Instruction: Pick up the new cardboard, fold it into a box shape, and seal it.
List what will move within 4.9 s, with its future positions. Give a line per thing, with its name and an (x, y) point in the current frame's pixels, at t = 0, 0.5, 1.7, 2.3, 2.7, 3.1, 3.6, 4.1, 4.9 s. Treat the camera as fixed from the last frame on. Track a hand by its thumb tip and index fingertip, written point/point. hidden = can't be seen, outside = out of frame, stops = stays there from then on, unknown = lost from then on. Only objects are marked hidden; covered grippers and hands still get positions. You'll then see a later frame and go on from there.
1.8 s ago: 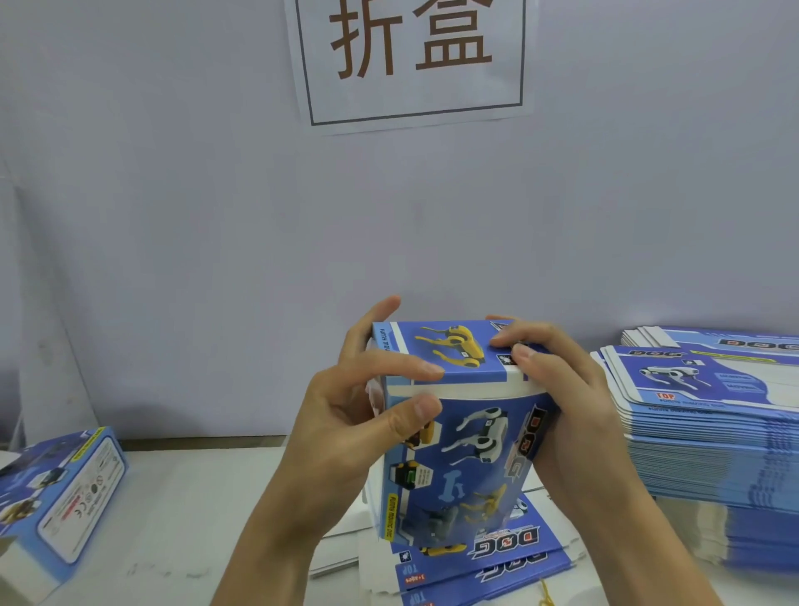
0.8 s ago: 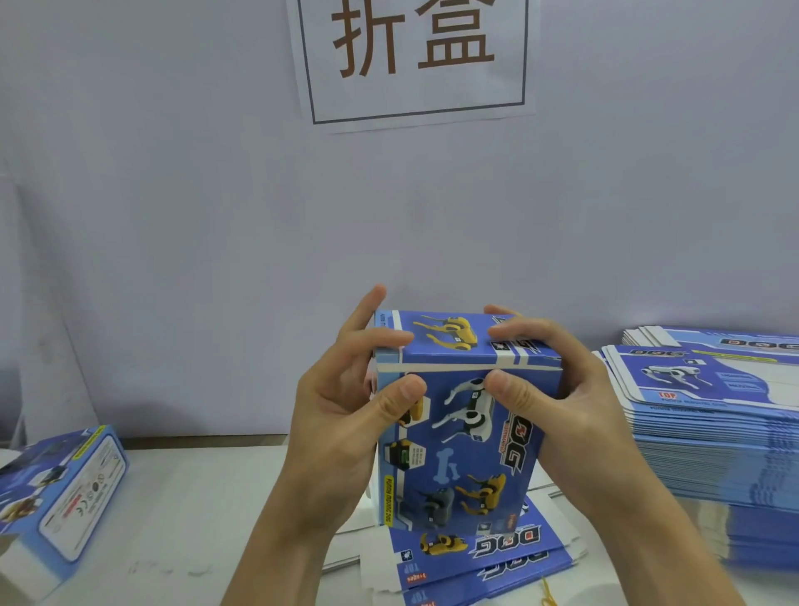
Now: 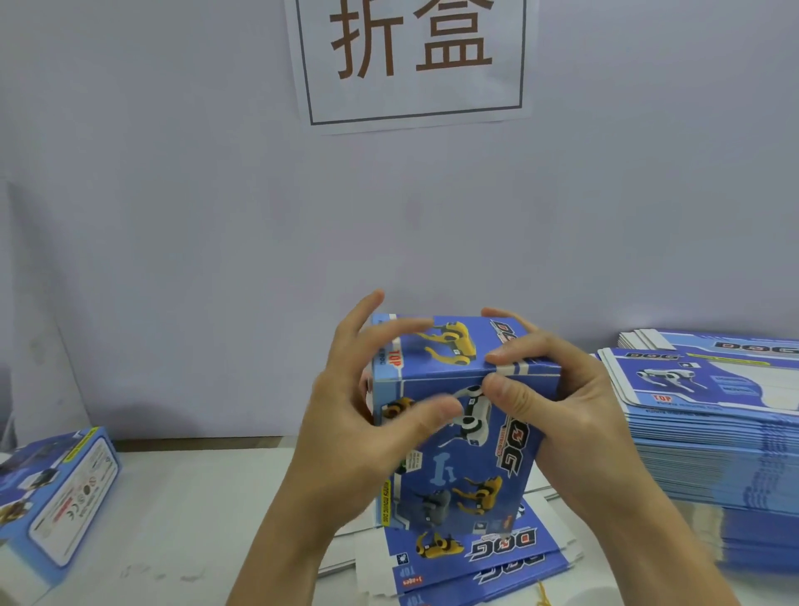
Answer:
blue robot dog toy box: (457, 425) (346, 330) (423, 483) (424, 485) stops
left hand: (466, 398)/(436, 329) (274, 333)/(245, 344) (354, 370)/(369, 362) (376, 401)/(363, 344) (353, 394)/(367, 392) (363, 400)/(368, 377) (371, 412)/(376, 384) (388, 415)/(379, 385) (374, 403)/(378, 382)
right hand: (489, 385)/(489, 360) (465, 351)/(444, 406) (483, 367)/(452, 345) (465, 395)/(460, 352) (473, 393)/(447, 379) (474, 400)/(445, 376) (457, 413)/(442, 383) (447, 416)/(446, 379) (466, 390)/(456, 364)

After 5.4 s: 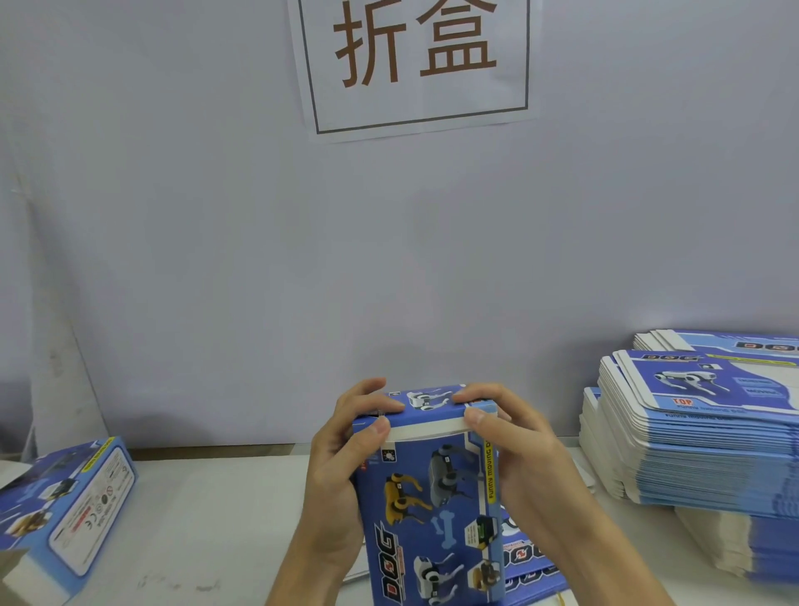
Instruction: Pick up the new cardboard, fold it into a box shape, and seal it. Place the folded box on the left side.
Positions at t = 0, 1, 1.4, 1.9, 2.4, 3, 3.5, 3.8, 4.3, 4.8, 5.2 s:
blue robot dog toy box: (431, 500) (433, 502) (441, 503) (440, 505) (432, 502) (434, 502) (420, 501) (57, 349) (44, 476) stops
blue robot dog toy box: (519, 550) (519, 550) (519, 550) (519, 550) (519, 550) (519, 550) (519, 550) (519, 550) (469, 523) (461, 451) (486, 449)
left hand: (386, 418)/(397, 409) (379, 404)/(401, 400) (393, 397)/(409, 393) (428, 437)/(419, 406) (411, 436)/(410, 411) (428, 428)/(422, 400) (403, 397)/(383, 374) (243, 372)/(255, 373) (514, 590)/(491, 538) (453, 453)/(461, 448) (501, 462)/(504, 456)
right hand: (469, 411)/(455, 403) (472, 394)/(455, 404) (475, 397)/(463, 402) (480, 392)/(462, 405) (469, 422)/(461, 408) (467, 414)/(462, 396) (531, 360)/(532, 333) (555, 376)/(550, 351) (509, 435)/(496, 418) (551, 415)/(540, 406) (471, 417)/(468, 445)

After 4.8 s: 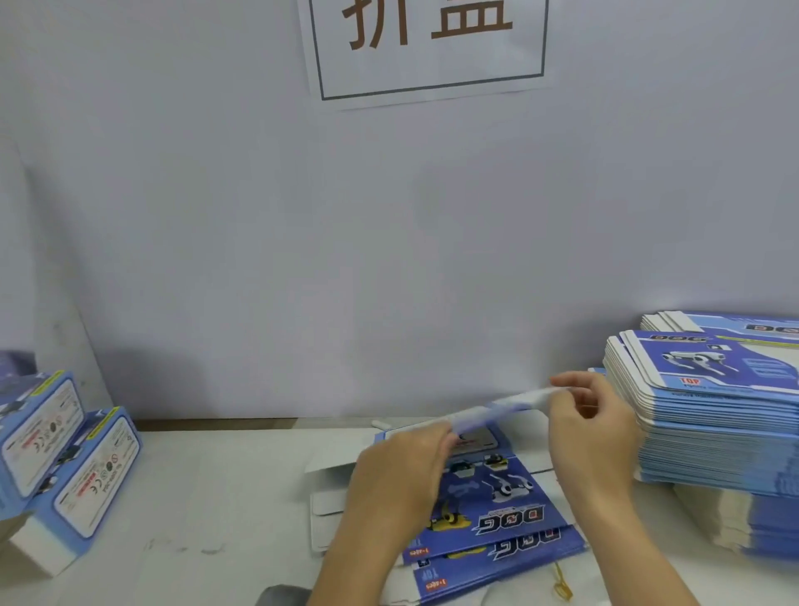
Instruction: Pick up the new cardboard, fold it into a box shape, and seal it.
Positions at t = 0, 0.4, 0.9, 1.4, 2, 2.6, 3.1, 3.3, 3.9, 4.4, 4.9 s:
blue robot dog toy box: (468, 420) (495, 417) (471, 371) (485, 368) (500, 383) (486, 409) (493, 410) (501, 414) (506, 409) hidden hidden
left hand: (456, 428)/(463, 423) (504, 437)/(507, 432) (387, 361)/(361, 334) (448, 407)/(401, 349) (463, 386)/(432, 344) (437, 341)/(363, 271) (457, 360)/(421, 311) (430, 322)/(420, 320) (408, 327)/(406, 272) (387, 342)/(392, 310) (430, 352)/(414, 318)
right hand: (556, 392)/(545, 383) (475, 392)/(471, 420) (509, 365)/(496, 364) (509, 362)/(538, 323) (499, 361)/(509, 309) (470, 363)/(516, 273) (473, 368)/(502, 290) (541, 298)/(506, 300) (532, 325)/(514, 279) (517, 342)/(502, 304) (505, 368)/(490, 310)

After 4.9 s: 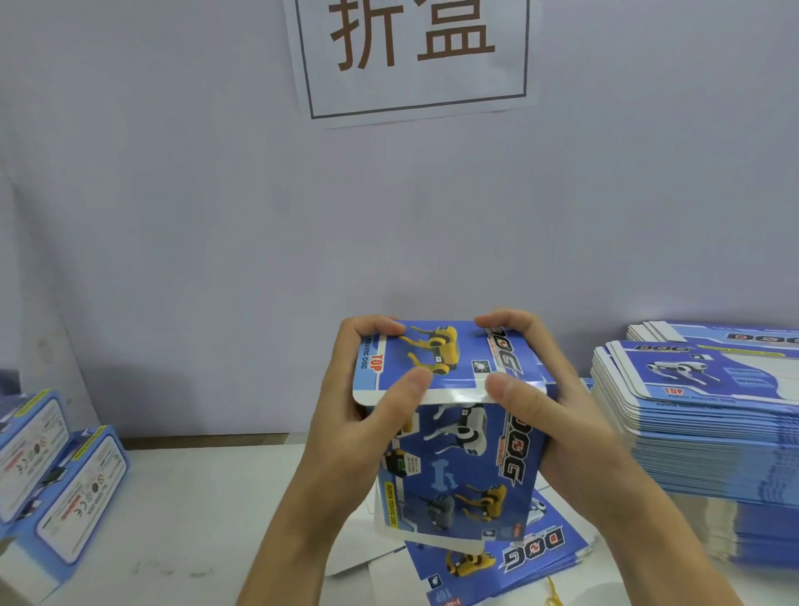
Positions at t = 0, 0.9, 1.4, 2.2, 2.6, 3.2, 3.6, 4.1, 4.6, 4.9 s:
blue robot dog toy box: (454, 431) (465, 431) (464, 432) (473, 434) (478, 435) (469, 429) (461, 428) (458, 428) (454, 428) (424, 389)
left hand: (417, 370)/(402, 336) (411, 348)/(408, 318) (420, 351)/(427, 320) (411, 346)/(441, 337) (432, 346)/(454, 343) (464, 383)/(443, 345) (447, 379)/(426, 349) (448, 382)/(425, 363) (445, 375)/(413, 322) (408, 350)/(360, 317)
right hand: (489, 385)/(476, 327) (522, 348)/(491, 322) (516, 360)/(494, 333) (512, 343)/(499, 337) (538, 347)/(514, 332) (522, 354)/(511, 309) (506, 367)/(497, 347) (504, 367)/(493, 344) (486, 370)/(492, 367) (468, 367)/(500, 298)

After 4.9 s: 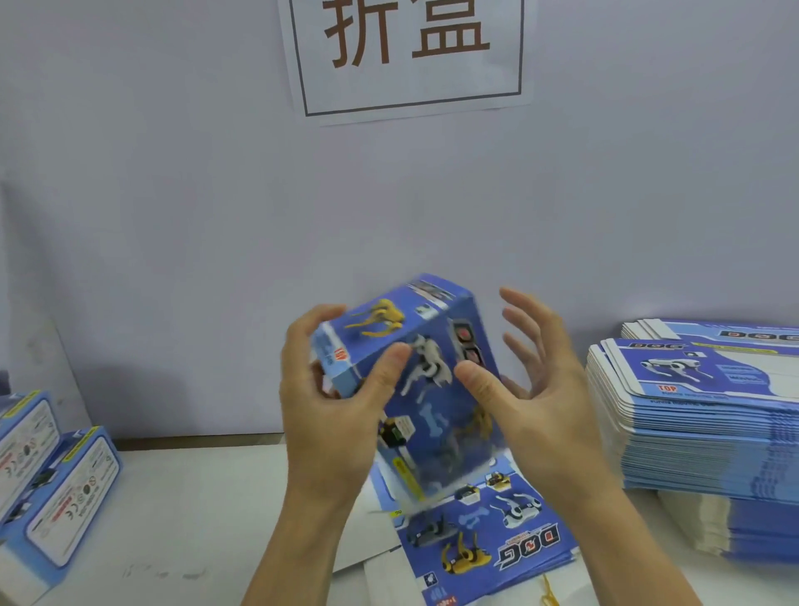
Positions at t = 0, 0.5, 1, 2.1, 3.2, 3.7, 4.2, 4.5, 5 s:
blue robot dog toy box: (418, 387) (395, 334) (436, 478) (439, 493) (433, 492) (432, 490) (429, 482) (457, 415) (238, 268)
left hand: (403, 348)/(354, 315) (317, 352)/(333, 376) (369, 366)/(355, 334) (379, 387)/(354, 327) (417, 435)/(407, 389) (406, 438)/(394, 383) (429, 516)/(406, 418) (411, 456)/(399, 403) (175, 353)/(238, 329)
right hand: (463, 365)/(494, 295) (464, 359)/(445, 372) (460, 418)/(450, 350) (472, 396)/(470, 351) (473, 412)/(462, 373) (476, 429)/(459, 370) (447, 439)/(469, 368) (583, 380)/(519, 374) (502, 427)/(481, 432)

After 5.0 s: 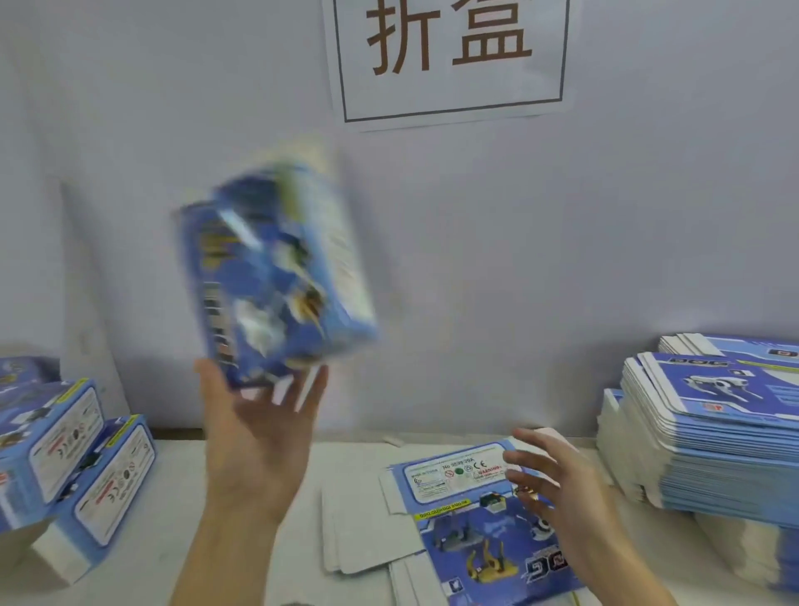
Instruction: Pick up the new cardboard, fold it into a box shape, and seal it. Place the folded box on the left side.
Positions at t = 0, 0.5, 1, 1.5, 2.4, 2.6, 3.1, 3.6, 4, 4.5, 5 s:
blue robot dog toy box: (275, 269) (85, 314) (85, 314) hidden hidden hidden hidden hidden hidden hidden hidden
blue robot dog toy box: (481, 525) (485, 528) (482, 527) (467, 484) (513, 388) (517, 386) (520, 402) (504, 425) (512, 428) (547, 430) (558, 426)
left hand: (220, 350)/(276, 328) (467, 528)/(414, 457) (443, 518)/(408, 451) (428, 442)/(369, 390) (451, 398)/(410, 347) (472, 413)/(416, 338) (503, 401)/(465, 358) (468, 361)/(365, 270) (493, 368)/(443, 298) (419, 345)/(448, 333) (405, 326)/(444, 328)
right hand: (532, 437)/(509, 441) (533, 475)/(539, 449) (523, 504)/(559, 459) (530, 435)/(548, 407) (533, 387)/(544, 355) (526, 382)/(548, 353) (546, 367)/(563, 300) (488, 387)/(551, 287) (500, 389)/(529, 299) (561, 346)/(543, 312) (596, 336)/(552, 336)

